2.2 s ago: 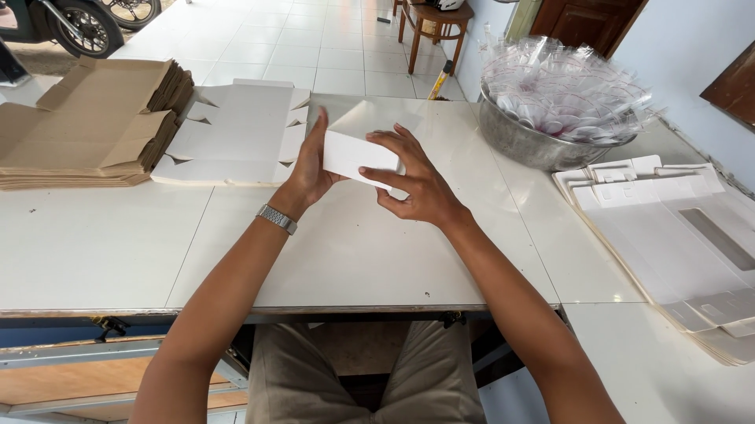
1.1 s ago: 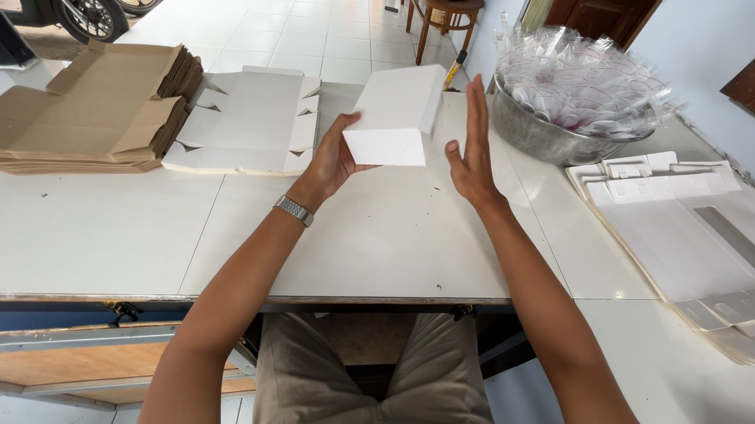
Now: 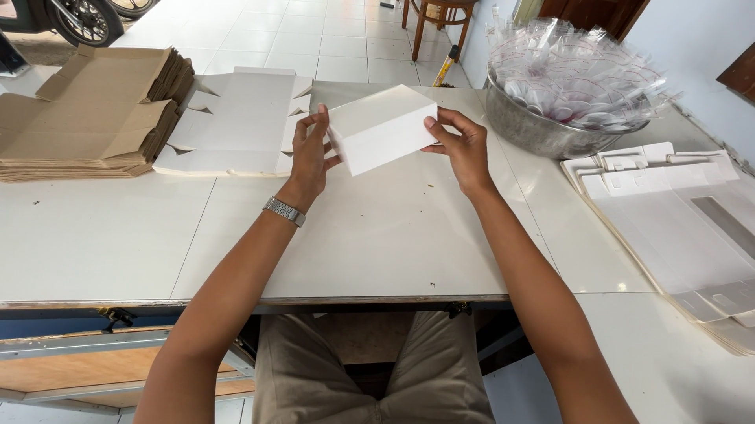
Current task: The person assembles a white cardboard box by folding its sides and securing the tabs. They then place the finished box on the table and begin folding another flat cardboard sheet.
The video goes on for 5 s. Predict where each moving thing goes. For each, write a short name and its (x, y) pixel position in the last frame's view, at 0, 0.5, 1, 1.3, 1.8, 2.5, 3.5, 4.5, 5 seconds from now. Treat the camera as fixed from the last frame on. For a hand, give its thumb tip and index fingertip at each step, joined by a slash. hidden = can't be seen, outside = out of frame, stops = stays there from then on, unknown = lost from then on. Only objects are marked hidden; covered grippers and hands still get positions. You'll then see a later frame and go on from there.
white cardboard box: (382, 128) (392, 126) (393, 131) (405, 113) (385, 120) (379, 122) (377, 153) (377, 160) (388, 135)
left hand: (325, 101)/(326, 115) (377, 134)/(366, 127) (369, 143)/(369, 122) (363, 116)/(375, 108) (334, 103)/(350, 104) (343, 113)/(341, 106) (350, 134)/(364, 147) (349, 134)/(361, 134) (368, 140)/(365, 122)
right hand: (427, 119)/(428, 109) (384, 150)/(436, 83) (427, 118)/(439, 86) (402, 141)/(462, 79) (377, 161)/(394, 107) (349, 200)/(343, 142) (389, 175)/(430, 89) (418, 133)/(423, 96) (413, 121)/(410, 107)

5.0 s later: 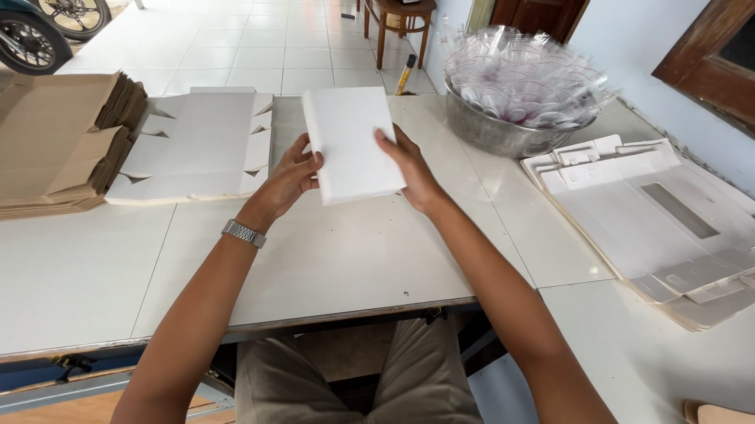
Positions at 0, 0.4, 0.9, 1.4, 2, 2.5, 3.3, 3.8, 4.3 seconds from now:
white cardboard box: (352, 144) (349, 163) (335, 133) (326, 141) (372, 144) (376, 142) (372, 143) (379, 144) (364, 150)
left hand: (330, 150)/(329, 132) (376, 182)/(328, 116) (374, 180)/(320, 118) (355, 143)/(295, 114) (356, 145)/(322, 110) (324, 139)/(317, 110) (351, 149)/(314, 114) (373, 179)/(330, 124) (347, 152)/(335, 142)
right hand: (374, 129)/(372, 114) (375, 142)/(366, 138) (380, 158)/(355, 111) (348, 194)/(356, 124) (418, 123)/(417, 93) (429, 120)/(416, 93) (409, 127)/(414, 103) (386, 136)/(436, 93) (400, 130)/(415, 97)

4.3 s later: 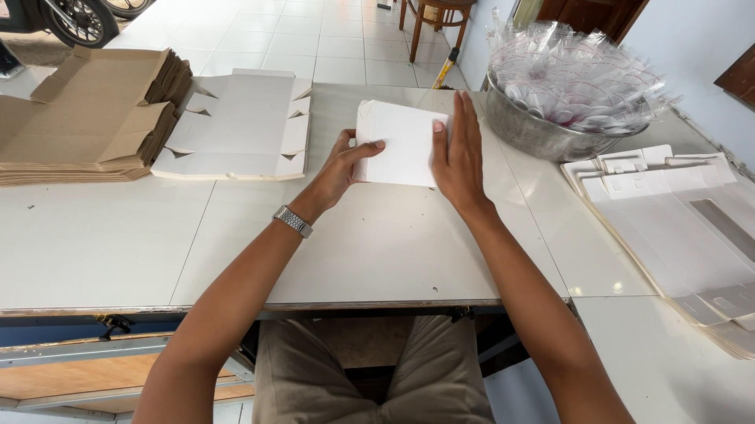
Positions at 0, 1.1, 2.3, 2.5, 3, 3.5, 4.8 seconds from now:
white cardboard box: (399, 143) (398, 124) (399, 121) (402, 122) (400, 117) (393, 108) (404, 136)
left hand: (382, 142)/(369, 132) (400, 175)/(377, 102) (388, 161)/(411, 150) (384, 155)/(402, 145) (369, 143)/(360, 97) (385, 144)/(393, 112) (360, 121)/(359, 84)
right hand: (438, 124)/(456, 91) (413, 134)/(429, 98) (429, 126)/(436, 99) (457, 123)/(445, 103) (438, 128)/(433, 102) (401, 157)/(441, 97) (415, 154)/(443, 103)

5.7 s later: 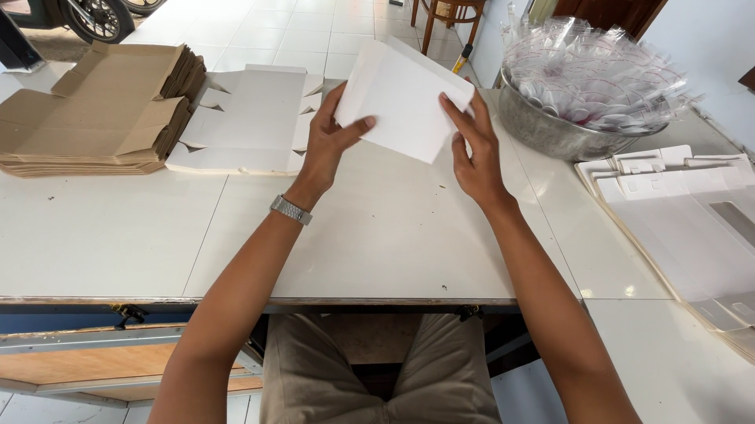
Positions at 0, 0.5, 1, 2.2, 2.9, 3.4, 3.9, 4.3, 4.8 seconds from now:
white cardboard box: (402, 100) (429, 105) (393, 130) (429, 101) (445, 104) stops
flat white die-cut cardboard sheet: (252, 118) (252, 118) (252, 118) (252, 118) (252, 118) (246, 124) (247, 121) (241, 119) (255, 90)
left hand: (376, 119)/(357, 79) (425, 177)/(394, 115) (384, 124)/(337, 108) (385, 180)/(378, 156) (286, 200)/(284, 149) (287, 171)/(293, 158) (286, 150)/(292, 149) (283, 143)/(284, 139) (244, 119)/(256, 93)
right hand: (459, 131)/(439, 97) (461, 128)/(451, 95) (416, 154)/(402, 133) (445, 129)/(446, 93) (438, 140)/(442, 131) (439, 142)/(442, 135) stops

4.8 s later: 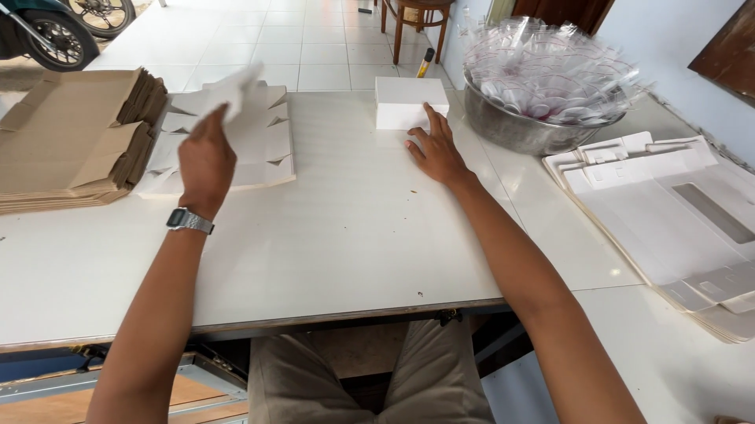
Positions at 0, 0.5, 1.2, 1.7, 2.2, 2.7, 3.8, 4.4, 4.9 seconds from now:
flat white die-cut cardboard sheet: (224, 100) (278, 141) (332, 137) (366, 220) (360, 224) (358, 225) (389, 194) (386, 191) (390, 196)
left hand: (216, 130)/(226, 104) (339, 200)/(344, 183) (351, 109)/(357, 109) (332, 181)/(332, 155) (357, 205)/(343, 161) (356, 213)/(348, 157) (365, 200)/(371, 182) stops
right hand: (407, 142)/(410, 135) (407, 140)/(407, 137) (390, 114)/(390, 113) (413, 176)/(414, 157) (428, 170)/(432, 152) (424, 170)/(426, 163) (417, 196)/(423, 174) (414, 190)/(430, 168) (423, 196)/(434, 178)

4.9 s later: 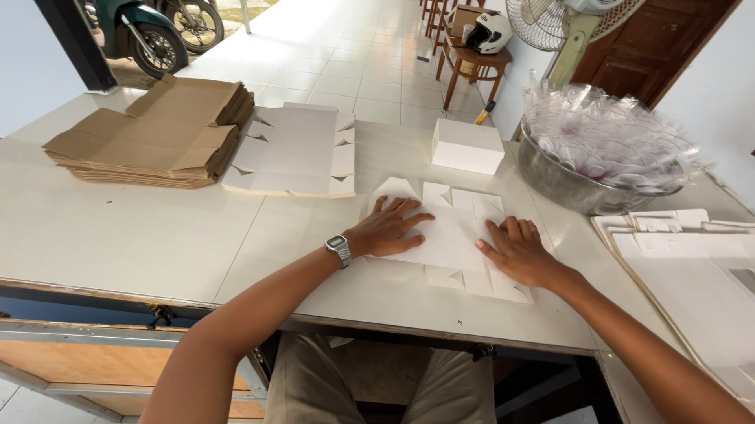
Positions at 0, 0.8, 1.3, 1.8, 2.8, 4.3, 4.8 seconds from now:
right hand: (478, 243)/(488, 228) (479, 255)/(490, 231) (478, 256)/(488, 232) (479, 257)/(489, 233) (488, 250)/(499, 231) (502, 283)/(517, 257) (499, 238)/(524, 218)

